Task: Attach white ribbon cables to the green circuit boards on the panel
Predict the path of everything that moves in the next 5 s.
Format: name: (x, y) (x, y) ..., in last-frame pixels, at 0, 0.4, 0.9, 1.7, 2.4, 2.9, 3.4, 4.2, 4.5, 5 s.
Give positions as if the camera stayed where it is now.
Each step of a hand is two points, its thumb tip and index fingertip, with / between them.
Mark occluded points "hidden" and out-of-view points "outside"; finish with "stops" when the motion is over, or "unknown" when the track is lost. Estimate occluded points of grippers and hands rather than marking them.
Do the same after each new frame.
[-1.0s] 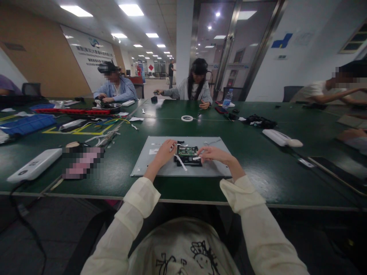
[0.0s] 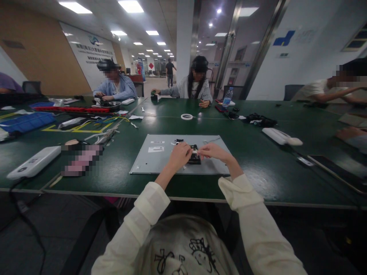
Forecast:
long white ribbon cable: (195, 152) (198, 154) (198, 157) (202, 157) (205, 159) (208, 160) (208, 160) hidden hidden hidden
left hand: (192, 150)/(190, 154) (194, 153)/(191, 156) (188, 150)/(190, 150) (201, 170)/(203, 160) (201, 169)/(203, 160) (201, 170)/(203, 160) (201, 170)/(202, 160) (196, 169)/(202, 157) (195, 168)/(202, 159) (200, 169)/(204, 164)
right hand: (198, 153)/(198, 158) (201, 155)/(203, 159) (204, 157)/(206, 161) (202, 158)/(205, 162) (207, 158)/(212, 157) (217, 157)/(216, 153) (214, 157)/(213, 152) (201, 168)/(196, 153) (196, 178)/(189, 161) (192, 169)/(184, 159)

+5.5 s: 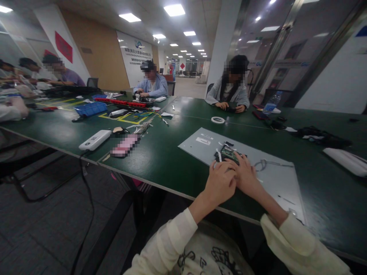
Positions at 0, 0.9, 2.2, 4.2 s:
gray flat display panel: (244, 170) (290, 171) (319, 177) (309, 170)
green circuit board in black frame: (229, 156) (274, 159) (298, 164) (307, 166)
left hand: (233, 178)/(238, 178) (231, 177)/(238, 180) (233, 184)/(238, 187) (235, 186)/(239, 187)
right hand: (230, 173)/(226, 161) (255, 156)/(264, 154) (272, 156)/(276, 154) (283, 157)/(293, 156)

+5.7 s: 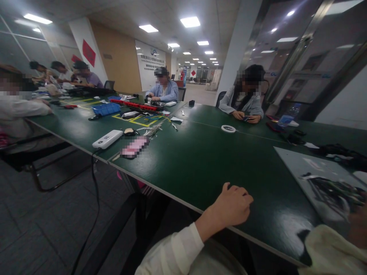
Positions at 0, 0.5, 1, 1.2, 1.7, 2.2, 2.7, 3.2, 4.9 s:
green circuit board in black frame: hidden hidden (264, 164) (238, 164) (215, 164) stops
long white ribbon cable: hidden hidden (273, 179) (252, 179) (229, 176) stops
white ribbon cable: hidden hidden (271, 180) (271, 180) (271, 180) (271, 180) (272, 172) (245, 149) (225, 151)
left hand: (250, 207)/(254, 205) (251, 207)/(254, 205) (251, 207)/(254, 205) (251, 208)/(255, 206) (252, 209)/(255, 206) (252, 209)/(257, 207) (252, 210)/(256, 208) (233, 146)/(235, 150) (219, 150)/(222, 147)

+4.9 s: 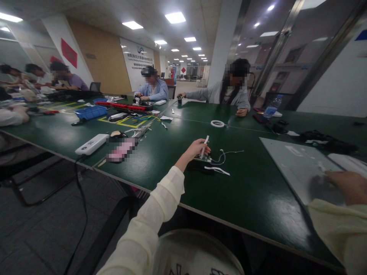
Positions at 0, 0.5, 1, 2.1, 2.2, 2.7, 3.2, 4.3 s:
gray flat display panel: (314, 180) (314, 180) (314, 180) (319, 182) (319, 183) (324, 188) (315, 187) (295, 182)
white ribbon cable: (204, 147) (205, 147) (203, 146) (185, 133) (187, 134) (192, 137) (195, 138) (206, 144)
white ribbon cable: hidden hidden (242, 136) (182, 134) (184, 134) (190, 139) hidden hidden
left hand: (207, 146)/(209, 142) (207, 146)/(210, 143) (207, 144)/(207, 137) (190, 141)/(190, 143) (192, 142)/(191, 144) (194, 146)/(191, 146) (195, 144)/(193, 145) (199, 145)/(199, 145)

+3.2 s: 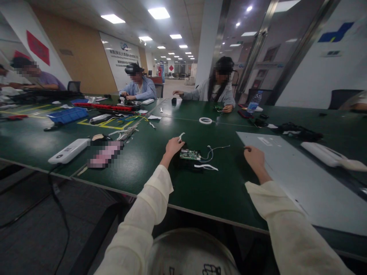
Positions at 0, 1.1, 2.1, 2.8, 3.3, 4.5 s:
gray flat display panel: (291, 174) (274, 171) (251, 167) (240, 167) (226, 165) (208, 164)
green circuit board in black frame: (190, 157) (193, 158) (185, 144) (182, 143) (189, 148) (197, 161)
long white ribbon cable: (206, 167) (208, 169) (204, 155) (202, 148) (206, 158) (211, 171)
white ribbon cable: (181, 137) (191, 142) (178, 123) (173, 126) (182, 125) (192, 138)
left hand: (183, 143)/(182, 144) (188, 144)/(187, 143) (174, 126)/(174, 125) (171, 125)/(171, 124) (180, 129)/(180, 129) (191, 141)/(191, 139)
right hand: (247, 151)/(244, 149) (237, 152)/(233, 149) (218, 157)/(213, 156) (207, 163)/(203, 166) (200, 175)/(197, 180) (195, 194)/(189, 193)

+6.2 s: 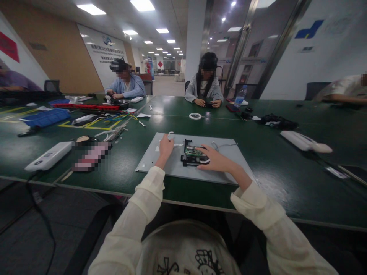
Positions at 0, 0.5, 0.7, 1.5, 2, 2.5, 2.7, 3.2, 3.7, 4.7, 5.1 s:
white ribbon cable: (170, 133) (171, 133) (171, 133) (172, 133) (172, 132) (174, 136) (174, 136) (173, 139) (179, 133) (174, 139) (174, 139)
right hand: (199, 168)/(196, 149) (210, 147)/(207, 145) (211, 150)/(212, 156) (210, 158)/(212, 161) (207, 157)/(205, 157) (202, 164)/(199, 162) (201, 164)/(199, 163) (205, 162)/(200, 163) (205, 163)/(201, 162) (201, 163)/(203, 164) (201, 163)/(203, 162)

